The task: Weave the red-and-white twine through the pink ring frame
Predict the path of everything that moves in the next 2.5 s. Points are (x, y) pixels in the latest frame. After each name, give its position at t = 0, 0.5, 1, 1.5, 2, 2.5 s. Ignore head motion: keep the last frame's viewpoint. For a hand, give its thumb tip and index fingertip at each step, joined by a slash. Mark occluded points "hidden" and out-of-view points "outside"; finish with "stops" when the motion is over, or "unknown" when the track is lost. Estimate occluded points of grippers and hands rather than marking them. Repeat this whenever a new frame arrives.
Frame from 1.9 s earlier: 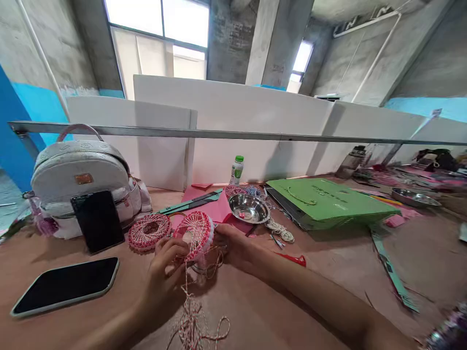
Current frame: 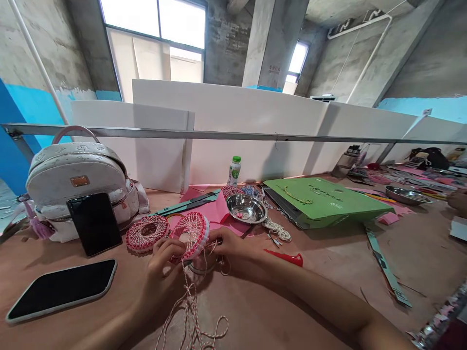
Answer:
red-and-white twine: (193, 313) (197, 302) (198, 302) (197, 308) (207, 261) (192, 290)
right hand: (206, 256)/(205, 251) (214, 226)/(217, 230) (215, 219)/(217, 227) (203, 263)/(202, 259) (221, 226)/(217, 228) (203, 262)/(201, 256)

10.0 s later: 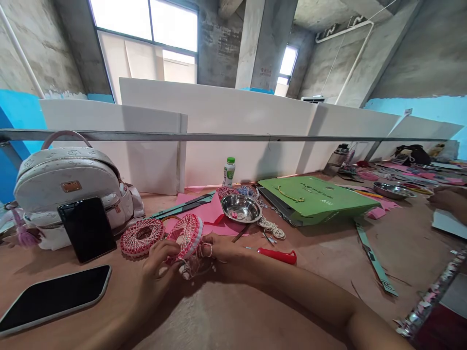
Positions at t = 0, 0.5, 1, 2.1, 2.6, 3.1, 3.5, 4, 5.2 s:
pink ring frame being woven: (185, 236) (184, 236) (182, 234) (186, 240) (181, 235) (192, 246) (192, 246) (186, 243) (195, 246)
red-and-white twine: (197, 259) (203, 251) (198, 260) (195, 312) (228, 314) (229, 314) (228, 313) (229, 312) (232, 308)
left hand: (180, 257)/(180, 257) (180, 257)/(180, 257) (178, 256)/(178, 253) (180, 253)/(180, 252) (181, 254)/(181, 254) (187, 272)/(195, 270) (185, 272)/(193, 271) (185, 268)/(189, 267) (186, 269)/(194, 273)
right hand: (196, 260)/(193, 257) (197, 240)/(197, 238) (193, 262)/(191, 260) outside (227, 253)/(215, 258) unknown

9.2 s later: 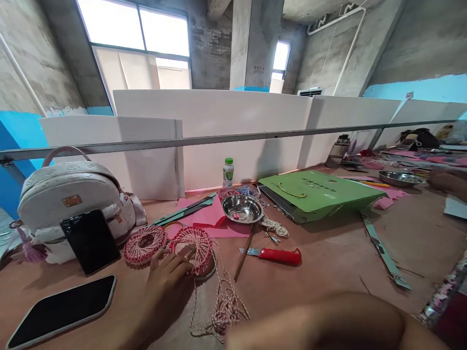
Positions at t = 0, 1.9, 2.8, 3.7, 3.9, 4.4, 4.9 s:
red-and-white twine: hidden (229, 311) (229, 317) (215, 306) (224, 305) (220, 307) (219, 309)

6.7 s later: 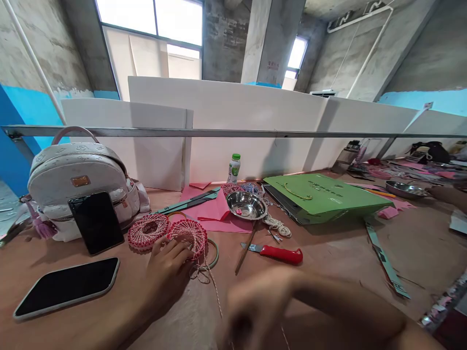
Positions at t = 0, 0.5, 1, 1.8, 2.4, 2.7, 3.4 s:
red-and-white twine: (225, 300) (230, 300) (231, 299) (212, 303) (238, 312) stops

